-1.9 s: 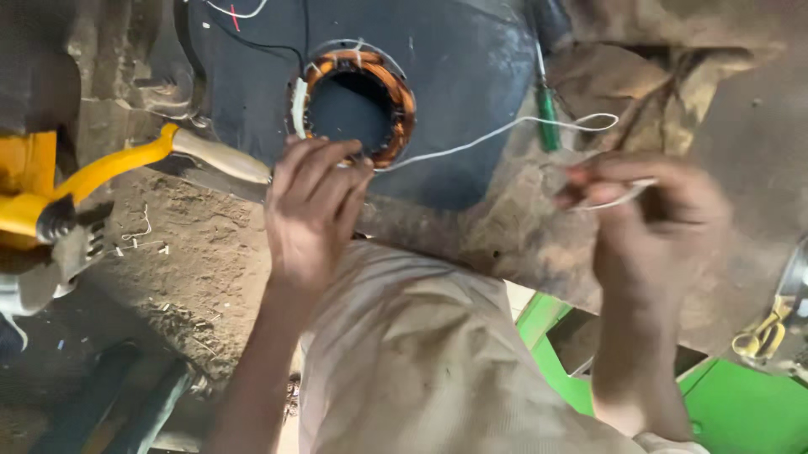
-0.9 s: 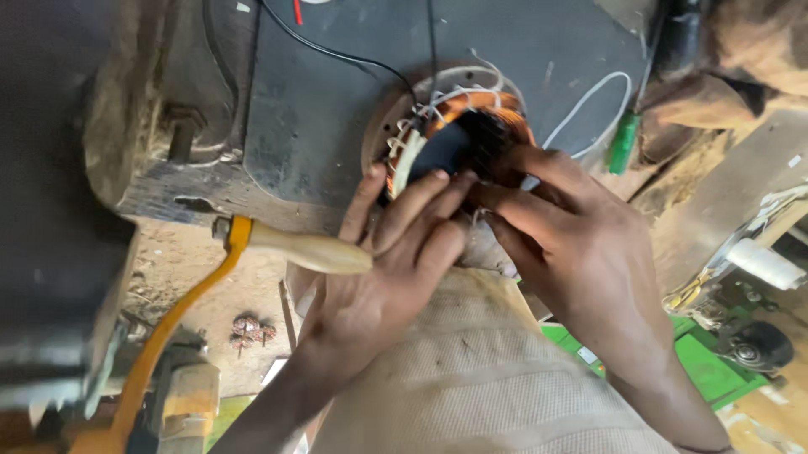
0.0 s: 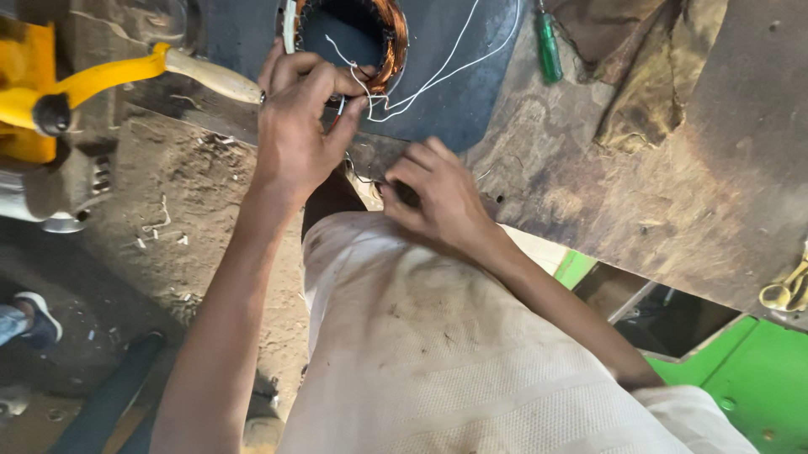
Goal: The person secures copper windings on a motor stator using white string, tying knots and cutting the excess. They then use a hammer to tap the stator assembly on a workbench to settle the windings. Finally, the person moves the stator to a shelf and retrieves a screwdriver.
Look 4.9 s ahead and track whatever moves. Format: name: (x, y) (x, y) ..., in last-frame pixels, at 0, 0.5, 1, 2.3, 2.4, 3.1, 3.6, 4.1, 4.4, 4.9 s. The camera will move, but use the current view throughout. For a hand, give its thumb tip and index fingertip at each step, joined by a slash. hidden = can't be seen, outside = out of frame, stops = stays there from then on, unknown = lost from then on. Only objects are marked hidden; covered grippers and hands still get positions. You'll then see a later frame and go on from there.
white lacing string: (429, 84) (424, 89) (399, 113) (389, 127) (420, 103) (445, 140) (436, 127) (423, 115) (421, 101) (428, 91)
motor stator with copper windings: (341, 35) (341, 23) (340, 30) (331, 30) (333, 38) (333, 23) (332, 25) (321, 5) (322, 6) (325, 18)
left hand: (362, 102)/(353, 94) (360, 96)/(349, 87) (361, 102)/(352, 92) (356, 93)/(349, 84) (358, 96)/(348, 89) (351, 95)/(355, 79) (369, 99)/(358, 73) (347, 91)/(344, 59) (353, 100)/(346, 67) (359, 87)/(356, 75)
right hand: (387, 187)/(395, 173) (381, 139)/(390, 128) (405, 122)/(404, 129) (392, 134)/(395, 137) (441, 123)/(434, 148) (374, 97)/(364, 65) (382, 78)/(364, 50) (363, 72)/(364, 49) (373, 54)/(367, 35) outside

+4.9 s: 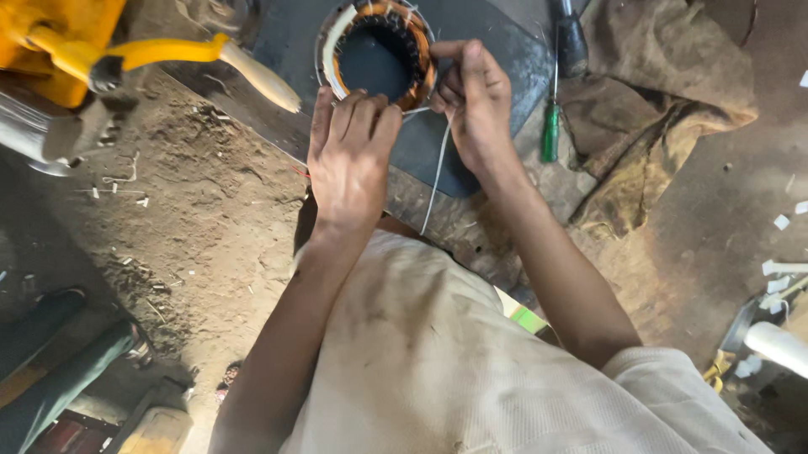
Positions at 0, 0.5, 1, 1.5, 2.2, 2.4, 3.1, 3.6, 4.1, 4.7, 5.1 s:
white lacing string: (444, 141) (534, 158) (565, 172) (594, 184) (444, 91) (441, 97) (445, 122) (460, 139) (472, 132) (414, 191) (416, 185)
motor stator with copper windings: (375, 57) (377, 60) (374, 63) (374, 55) (386, 65) (382, 60) (371, 68) (380, 63) (380, 65) (368, 74) (371, 73)
left hand: (387, 122)/(388, 112) (385, 106)/(386, 112) (374, 119)/(379, 115) (379, 119)/(383, 114) (380, 130)/(381, 122) (368, 131)/(377, 114) (382, 126)/(388, 114) (386, 126)/(382, 115) (385, 125)/(382, 114) (363, 136)/(371, 122) (374, 135)/(370, 130)
right hand: (478, 48)/(441, 58) (673, 227)/(673, 209) unknown

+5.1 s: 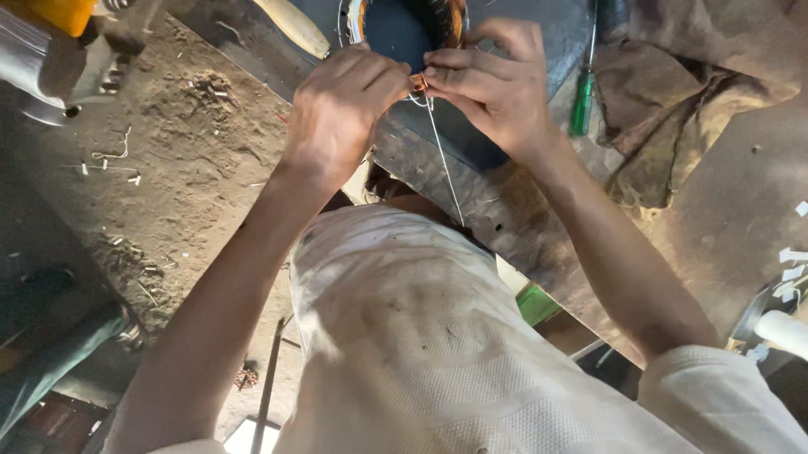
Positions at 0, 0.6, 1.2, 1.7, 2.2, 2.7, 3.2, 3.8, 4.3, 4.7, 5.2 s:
white lacing string: (442, 151) (463, 150) (436, 118) (434, 121) (457, 114) (437, 99) (443, 68) (449, 77) (456, 82) (455, 121) (461, 131)
motor stator with copper windings: (401, 25) (405, 37) (404, 34) (406, 28) (406, 25) (411, 3) (400, 4) (403, 3) (414, 19) (410, 27) (410, 28)
left hand: (401, 94)/(399, 87) (401, 82)/(413, 72) (403, 91)/(417, 75) (397, 92)/(415, 80) (444, 86)/(454, 59) (412, 85)/(423, 63) (418, 95)/(422, 72) (420, 90)/(419, 76) (419, 116)/(408, 57) (407, 105)/(415, 72) (384, 156)/(381, 130)
right hand: (432, 98)/(433, 72) (465, 168)/(444, 178) (450, 90)/(447, 105) (436, 101)/(450, 112) (442, 111)/(453, 101) (438, 72)/(439, 62) (447, 79)/(436, 61) (439, 94)/(444, 81) (490, 69)/(482, 51) (529, 104)/(498, 107) (544, 113)/(512, 114)

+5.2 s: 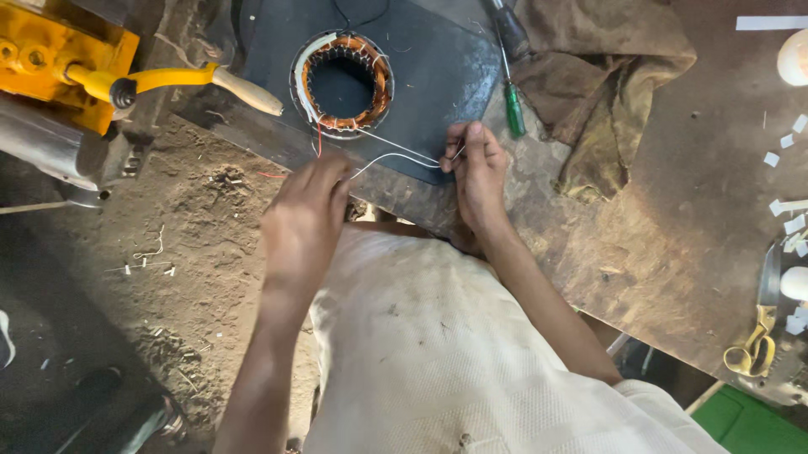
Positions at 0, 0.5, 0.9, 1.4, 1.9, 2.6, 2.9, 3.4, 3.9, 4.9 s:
white lacing string: (417, 156) (486, 145) (521, 206) (504, 154) (552, 164) (545, 113) (427, 25) (377, 72) (375, 81) (390, 95)
left hand: (346, 186)/(339, 165) (356, 135)/(357, 122) (360, 138)/(358, 131) (356, 141)/(352, 132) (357, 143)/(355, 130) (349, 141)/(347, 118) (359, 144)/(353, 130) (360, 138)/(352, 140) (357, 146)/(355, 136) (355, 144)/(352, 136)
right hand: (480, 125)/(456, 133) (557, 150)/(543, 185) (686, 243)/(703, 256) (383, 151)/(394, 134) (739, 200)/(741, 192) (682, 123)/(693, 112) (447, 72)/(451, 53) (367, 92)/(348, 81) (366, 92)/(347, 85) (388, 110)/(353, 94)

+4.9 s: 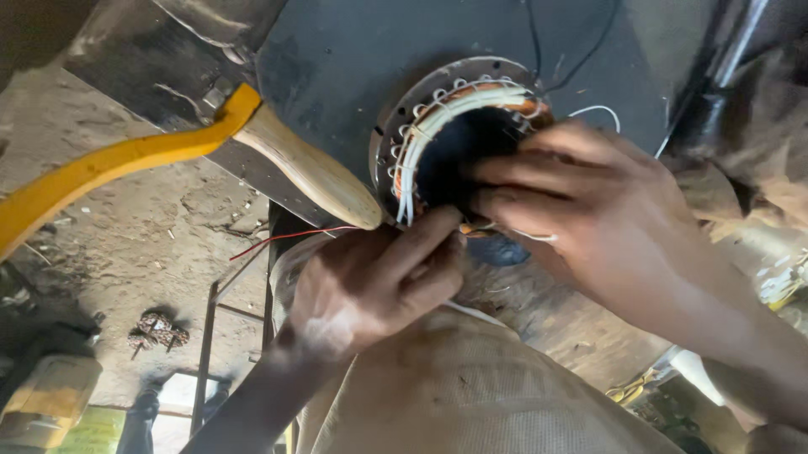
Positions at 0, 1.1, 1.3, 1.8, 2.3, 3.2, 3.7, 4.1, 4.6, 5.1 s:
white lacing string: (537, 236) (540, 219) (470, 212) (476, 346) (474, 319) (497, 304) (529, 299) (473, 305) (503, 254) (574, 255)
motor stator with copper windings: (461, 149) (476, 172) (474, 180) (479, 205) (472, 182) (469, 168) (466, 186) (456, 182) (466, 178) (475, 206)
left hand: (438, 249)/(445, 250) (444, 246)/(451, 233) (449, 255)/(461, 237) (453, 265)/(475, 256) (442, 262)/(473, 248) (435, 244)/(471, 236) (449, 241)/(472, 231) (428, 256)/(436, 249) (434, 251)/(440, 250) (445, 268)/(456, 273)
right hand: (514, 238)/(478, 199) (465, 245)/(474, 242) (497, 319)/(508, 314) (506, 275)/(525, 272) (482, 233)/(488, 234) (522, 268)/(496, 265) (590, 218)/(547, 205) (455, 261)/(469, 239) (524, 232)/(521, 232) (707, 354)/(722, 348)

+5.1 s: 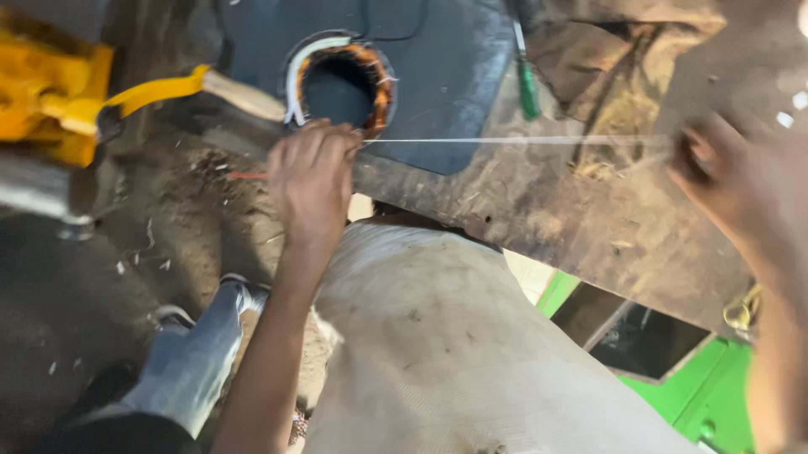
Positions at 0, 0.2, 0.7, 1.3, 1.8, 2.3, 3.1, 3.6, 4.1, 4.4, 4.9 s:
white lacing string: (518, 140) (480, 149) (479, 160) (547, 118) (547, 97) (486, 88) (371, 72) (383, 40) (406, 45) (391, 35) (392, 73)
motor stator with copper windings: (338, 88) (327, 93) (328, 88) (322, 91) (327, 98) (349, 111) (348, 99) (349, 98) (351, 103) (346, 96) (328, 86)
left hand: (356, 148)/(356, 141) (347, 148)/(347, 142) (347, 153)/(345, 142) (341, 150)/(341, 143) (345, 162)/(346, 156) (367, 175)/(366, 161) (359, 152)/(353, 160) (366, 160)/(356, 166) (372, 166)/(362, 169) (365, 160)/(359, 157) (350, 157)/(350, 141)
right hand: (684, 158)/(695, 145) (615, 120)/(602, 100) (523, 170)/(518, 163) (720, 73)/(720, 72) outside unknown

